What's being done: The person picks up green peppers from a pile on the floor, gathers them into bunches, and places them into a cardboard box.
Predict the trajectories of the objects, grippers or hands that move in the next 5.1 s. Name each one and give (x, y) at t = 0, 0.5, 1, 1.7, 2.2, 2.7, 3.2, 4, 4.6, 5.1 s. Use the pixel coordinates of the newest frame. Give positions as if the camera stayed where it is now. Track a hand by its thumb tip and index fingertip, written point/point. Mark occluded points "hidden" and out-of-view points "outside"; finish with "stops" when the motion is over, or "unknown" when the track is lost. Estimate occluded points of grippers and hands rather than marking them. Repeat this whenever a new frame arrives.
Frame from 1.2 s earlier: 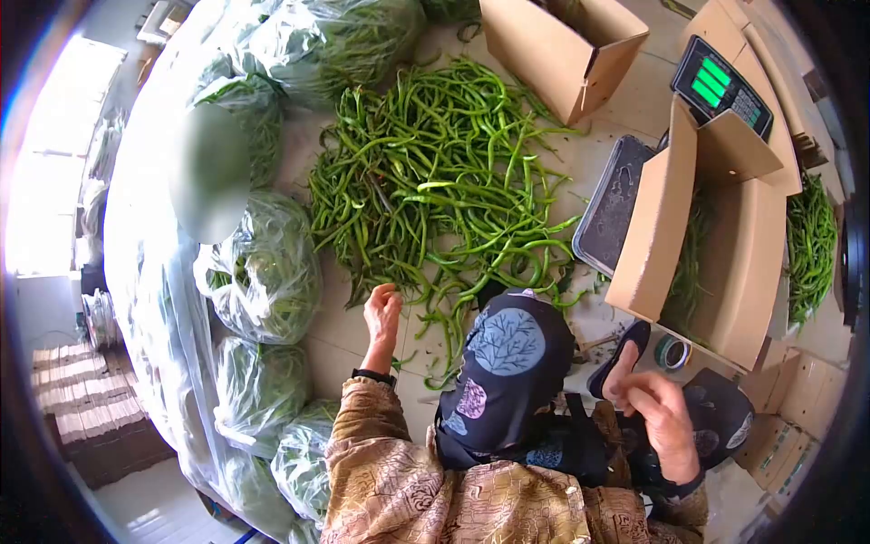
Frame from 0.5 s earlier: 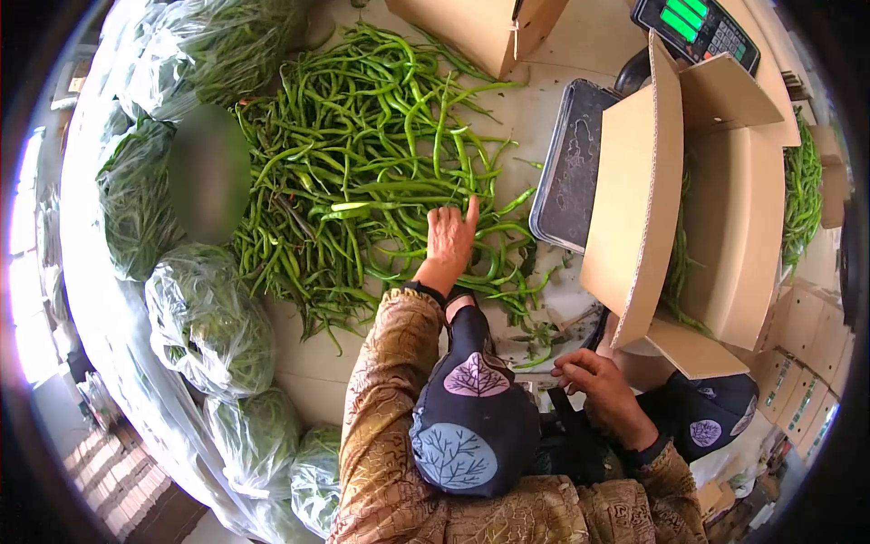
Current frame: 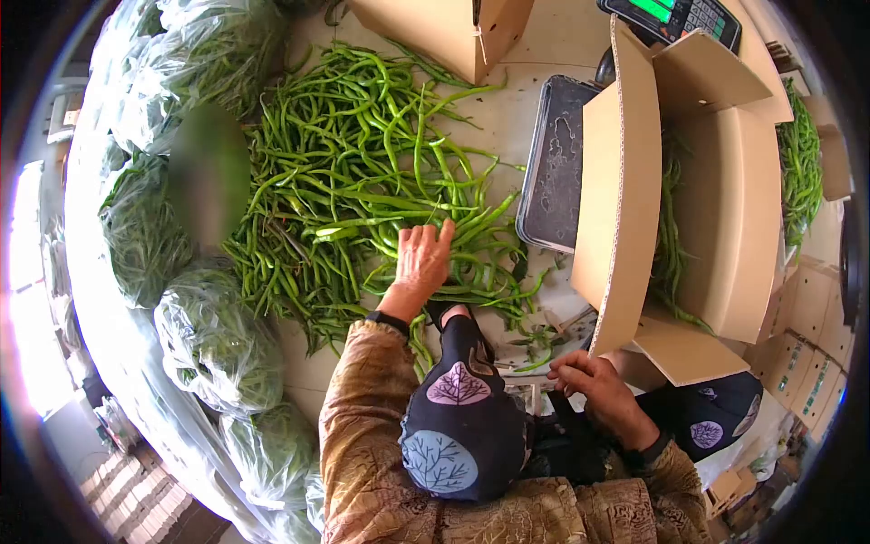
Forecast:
bunch of long green peppers: (424, 231) (318, 235) (155, 433) (441, 543) (474, 510) (484, 487) (493, 471) (471, 464) (476, 451) (453, 457)
hook-shaped green pepper: hidden hidden (167, 319) (576, 500) (667, 428) (783, 361) hidden hidden hidden hidden
pair of curved green peppers: hidden hidden hidden hidden (568, 528) (572, 507) (578, 497) (592, 478) (580, 518) (689, 482)
left hand: (437, 253)/(450, 220) (341, 260)/(329, 223) (103, 431)/(78, 318) outside/(460, 498) (485, 540)/(505, 415) (468, 501)/(512, 392) (479, 487)/(511, 378) (456, 474)/(479, 377) (476, 453)/(496, 363) (434, 465)/(453, 369)
right hand: (563, 370)/(554, 368) (552, 389)/(543, 386) (573, 419)/(558, 412) (579, 521)/(549, 478) (666, 443)/(633, 422) (799, 358)/(775, 330) (716, 447)/(715, 379) (622, 496)/(642, 435) outside/(617, 444) (723, 502)/(741, 422)

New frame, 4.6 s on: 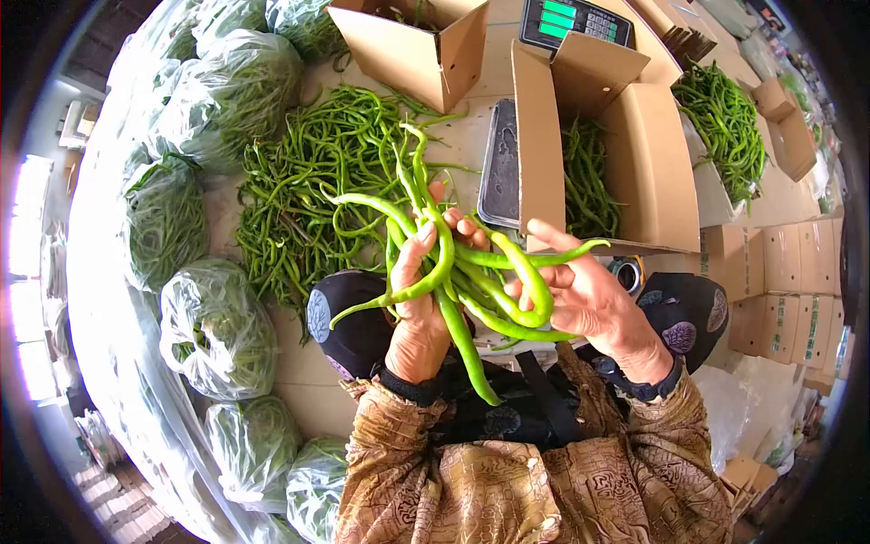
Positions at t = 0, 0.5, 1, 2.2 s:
bunch of long green peppers: (432, 258) (415, 254) (431, 250) (445, 248)
pair of curved green peppers: (527, 299) (620, 257) (697, 202) hidden
left hand: (428, 229)/(439, 188) (399, 227)/(413, 183) (418, 235)/(433, 183) (446, 237)/(449, 189)
right hand: (552, 322)/(532, 229) (660, 248)/(634, 198) (739, 198)/(718, 158) (757, 112)/(759, 89)

